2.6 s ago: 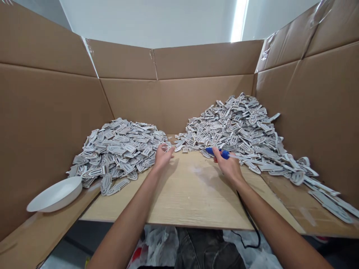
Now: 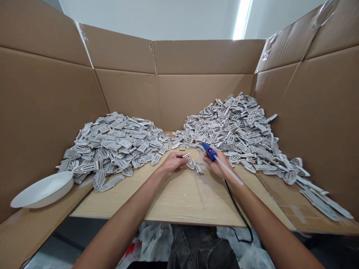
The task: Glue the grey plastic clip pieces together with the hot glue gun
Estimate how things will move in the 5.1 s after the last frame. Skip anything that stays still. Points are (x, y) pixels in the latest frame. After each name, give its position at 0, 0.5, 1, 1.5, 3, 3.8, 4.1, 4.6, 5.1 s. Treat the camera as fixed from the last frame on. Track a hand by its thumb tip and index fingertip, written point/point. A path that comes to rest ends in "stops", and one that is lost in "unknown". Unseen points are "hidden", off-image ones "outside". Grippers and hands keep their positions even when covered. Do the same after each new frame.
blue hot glue gun: (210, 152) (211, 151) (207, 152) (206, 151) (208, 152) (205, 154) (205, 154) (204, 155) (203, 156)
left hand: (193, 160)/(191, 160) (191, 158)/(191, 157) (197, 162)/(194, 156) (199, 162)/(198, 158) (193, 155)/(189, 152) stops
right hand: (204, 159)/(204, 157) (203, 156)/(201, 156) (200, 157)/(201, 158) (200, 155)/(203, 158) (204, 147)/(203, 162) (202, 150)/(206, 166) (202, 150)/(206, 166) (199, 152)/(204, 165) (198, 155)/(203, 159)

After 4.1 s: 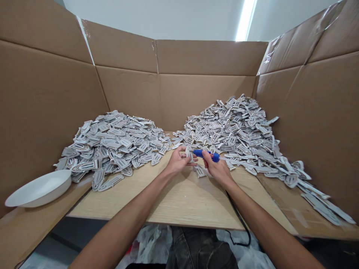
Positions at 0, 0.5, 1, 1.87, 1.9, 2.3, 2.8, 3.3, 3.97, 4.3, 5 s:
blue hot glue gun: (207, 155) (205, 156) (204, 157) (211, 156) (211, 156) (210, 156) (210, 156) (207, 162) (217, 151) stops
left hand: (196, 158)/(188, 151) (196, 155)/(188, 150) (193, 158)/(187, 151) (194, 154)/(189, 159) (194, 155)/(189, 159) (194, 156)/(190, 160) (195, 155)/(190, 159) (195, 157)/(190, 161) (198, 156)/(192, 160) (196, 157)/(191, 160) (161, 142)/(156, 142)
right hand: (203, 151)/(207, 167) (200, 153)/(205, 166) (199, 156)/(204, 161) (206, 152)/(208, 166) (206, 152)/(208, 166) (205, 153)/(208, 167) (205, 152)/(211, 166) (200, 161)/(207, 169) (208, 153)/(209, 157) (209, 156)/(210, 159) (212, 156)/(213, 159)

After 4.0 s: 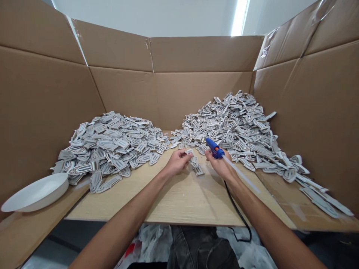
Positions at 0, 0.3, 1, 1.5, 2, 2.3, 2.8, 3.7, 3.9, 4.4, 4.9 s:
blue hot glue gun: (215, 149) (214, 149) (215, 149) (215, 150) (206, 157) (208, 155) (211, 152) (200, 160) (197, 158) (198, 159) (203, 152)
grey plastic clip: (198, 170) (198, 170) (198, 170) (198, 170) (198, 170) (198, 170) (198, 170) (202, 179) (202, 180) (203, 180) (205, 177)
grey plastic clip: hidden hidden hidden hidden hidden hidden (184, 143) (179, 151) (179, 151) (180, 153) (187, 158)
grey plastic clip: hidden hidden hidden hidden hidden hidden (187, 148) (173, 152) (171, 153) (182, 175) (182, 175)
left hand: (196, 154)/(189, 159) (194, 155)/(189, 159) (158, 141)/(154, 142) (170, 154)/(170, 150) (176, 143)/(175, 138) (178, 144)/(177, 140) (184, 148)/(185, 146) (181, 154)/(181, 157) (179, 154)/(177, 154) (182, 157)/(183, 153) (187, 159)/(186, 155)
right hand: (206, 151)/(207, 155) (207, 153)/(208, 157) (210, 153)/(211, 156) (210, 153)/(213, 157) (208, 161)/(208, 160) (209, 160)/(209, 158) (210, 156)/(211, 157) (195, 171)/(199, 167) (198, 169)/(198, 166) (201, 167)/(199, 166) (202, 162)/(200, 160)

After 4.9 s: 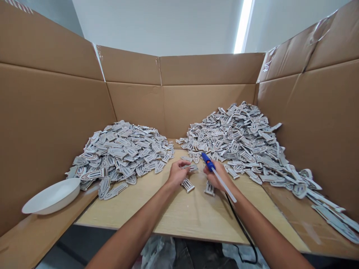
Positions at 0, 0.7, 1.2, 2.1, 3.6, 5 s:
grey plastic clip: (191, 167) (194, 168) (192, 168) (196, 168) (187, 163) (188, 161)
left hand: (191, 169)/(191, 164) (196, 161)/(191, 164) (198, 162)/(194, 165) (198, 179)/(200, 162) (193, 158)/(186, 158) (196, 163)/(187, 160)
right hand: (206, 172)/(205, 170) (207, 168)/(209, 168) (200, 165)/(201, 164) (201, 164)/(202, 166) (199, 162)/(200, 175) (203, 162)/(207, 169)

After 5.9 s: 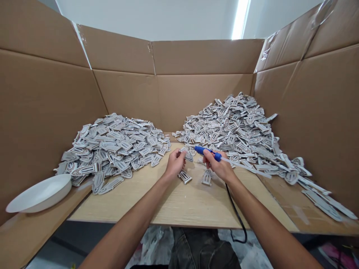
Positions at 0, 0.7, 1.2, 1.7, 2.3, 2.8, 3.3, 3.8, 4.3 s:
blue hot glue gun: (208, 153) (205, 156) (205, 156) (206, 156) (204, 156) (213, 151) (215, 149) (208, 155) (196, 163)
grey plastic clip: (187, 155) (189, 159) (189, 159) (190, 159) (190, 160) (153, 133) hidden hidden hidden
grey plastic clip: (185, 176) (185, 176) (185, 176) (185, 176) (185, 176) (185, 176) (185, 176) (185, 175) (173, 156)
left hand: (188, 150)/(185, 156) (191, 152)/(187, 156) (192, 152)/(188, 155) (193, 152)/(189, 156) (191, 155)/(189, 158) (162, 136)/(153, 135) (184, 156)/(182, 157) (185, 181)/(183, 173) (174, 156)/(171, 154)
right hand: (203, 150)/(205, 164) (199, 153)/(203, 167) (200, 152)/(204, 168) (201, 152)/(207, 167) (200, 156)/(207, 164) (207, 147)/(215, 161) (209, 146)/(213, 159) (203, 164)/(204, 163) (193, 175)/(195, 171)

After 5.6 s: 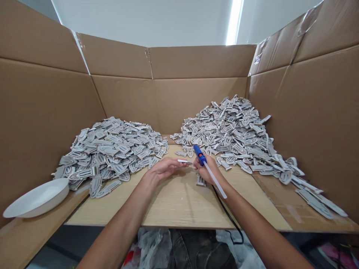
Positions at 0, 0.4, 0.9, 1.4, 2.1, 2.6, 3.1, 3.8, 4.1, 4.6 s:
grey plastic clip: (185, 162) (183, 159) (181, 160) (186, 161) (186, 165) (187, 164) (186, 165) (181, 157) stops
left hand: (184, 165)/(186, 162) (183, 158)/(182, 158) (183, 157)/(181, 162) (192, 171)/(191, 167) (191, 174)/(194, 170) (194, 166)/(192, 172) (193, 165)/(192, 162) (189, 161)/(183, 152) stops
right hand: (195, 163)/(195, 163) (198, 162)/(198, 161) (194, 159)/(197, 160) (192, 160)/(196, 160) (193, 162)/(196, 162) (191, 163)/(195, 163) (192, 159)/(194, 158) stops

